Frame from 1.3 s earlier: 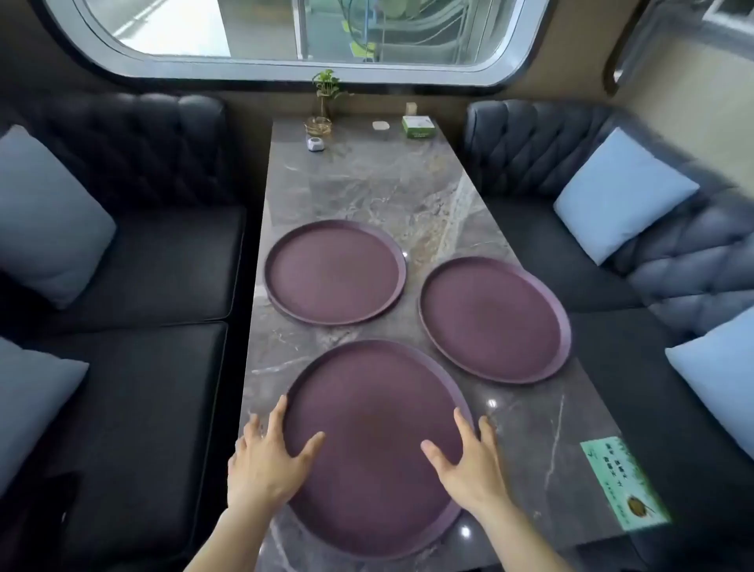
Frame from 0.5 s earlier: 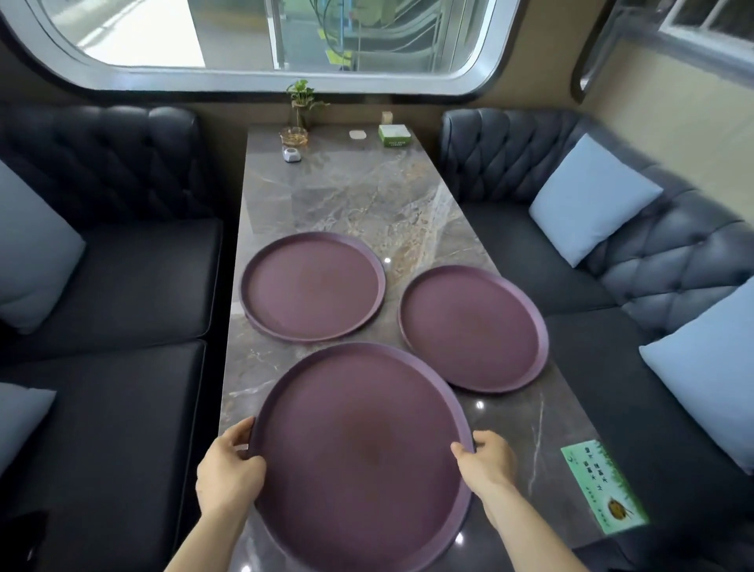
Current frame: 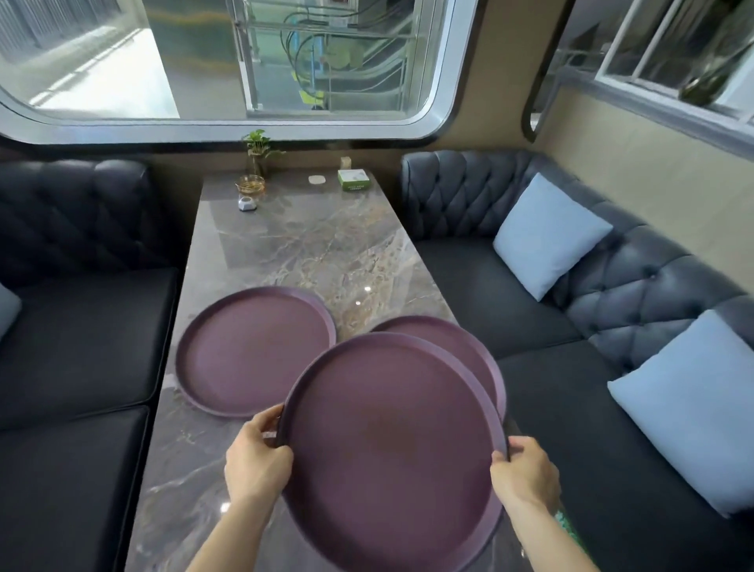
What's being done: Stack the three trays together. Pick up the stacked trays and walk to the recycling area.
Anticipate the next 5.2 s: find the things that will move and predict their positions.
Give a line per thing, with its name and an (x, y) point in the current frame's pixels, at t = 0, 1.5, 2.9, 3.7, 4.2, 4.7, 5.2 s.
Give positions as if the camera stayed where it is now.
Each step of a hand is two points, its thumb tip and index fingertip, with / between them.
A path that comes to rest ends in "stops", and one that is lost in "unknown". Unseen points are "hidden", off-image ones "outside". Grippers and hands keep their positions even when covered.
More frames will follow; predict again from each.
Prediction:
round purple tray: (392, 454) (422, 402) (367, 555) (367, 555) (367, 555) hidden hidden
round purple tray: (254, 350) (254, 350) (259, 353) (276, 371) (321, 435) (341, 532) (344, 538)
left hand: (280, 463)/(290, 410) (344, 409)/(339, 394) (195, 371)/(161, 381) (179, 382)/(177, 364) (202, 443)/(203, 416) (220, 556)/(225, 519) (225, 557)/(232, 520)
right hand: (500, 453)/(504, 447) (496, 390)/(497, 383) (337, 330)/(343, 334) (350, 324)/(358, 318) (413, 402)/(417, 395) (443, 497)/(444, 491) (448, 507)/(449, 495)

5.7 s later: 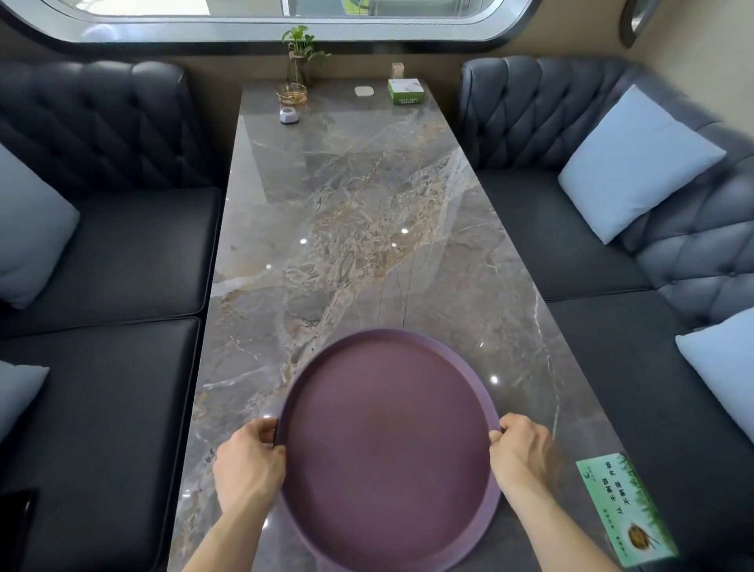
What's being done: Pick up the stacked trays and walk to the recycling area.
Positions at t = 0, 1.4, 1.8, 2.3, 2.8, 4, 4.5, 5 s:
round purple tray: (389, 452) (386, 443) (362, 376) (299, 217) (355, 166) hidden hidden hidden
left hand: (278, 452)/(283, 422) (299, 411)/(277, 426) (236, 340)/(233, 365) (38, 141)/(35, 140) (10, 3)/(27, 14) unknown
right hand: (504, 432)/(500, 437) (478, 417)/(501, 416) (461, 315)/(476, 317) (479, 78)/(520, 81) outside unknown

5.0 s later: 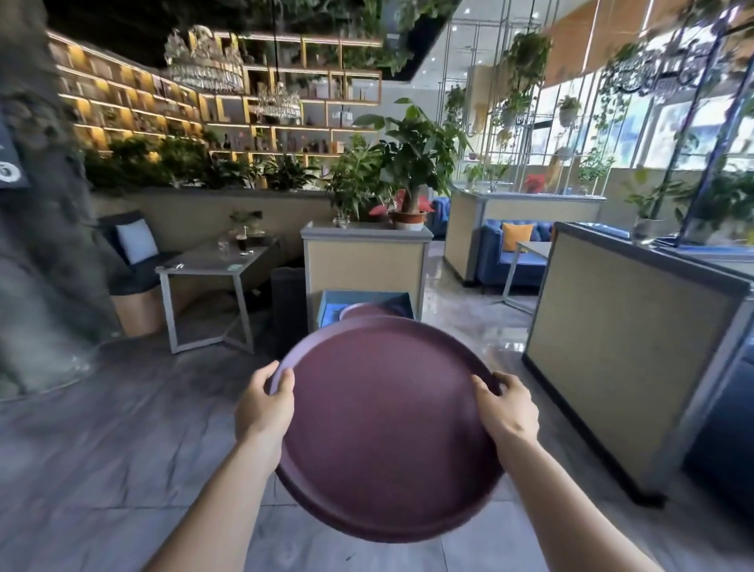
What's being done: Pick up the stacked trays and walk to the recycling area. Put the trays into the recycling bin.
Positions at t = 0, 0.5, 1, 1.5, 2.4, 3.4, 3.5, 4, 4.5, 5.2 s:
round purple tray: (386, 426) (401, 371) (374, 306) (375, 287) (371, 307) (372, 315) stops
left hand: (284, 368)/(277, 362) (326, 328)/(319, 324) (325, 280)/(320, 277) (339, 269)/(335, 267) (344, 304)/(338, 307) (347, 311)/(342, 313) stops
right hand: (476, 376)/(493, 373) (468, 337)/(479, 337) (420, 285)/(431, 286) (411, 272)/(419, 274) (401, 300)/(403, 299) (405, 311)/(403, 311) stops

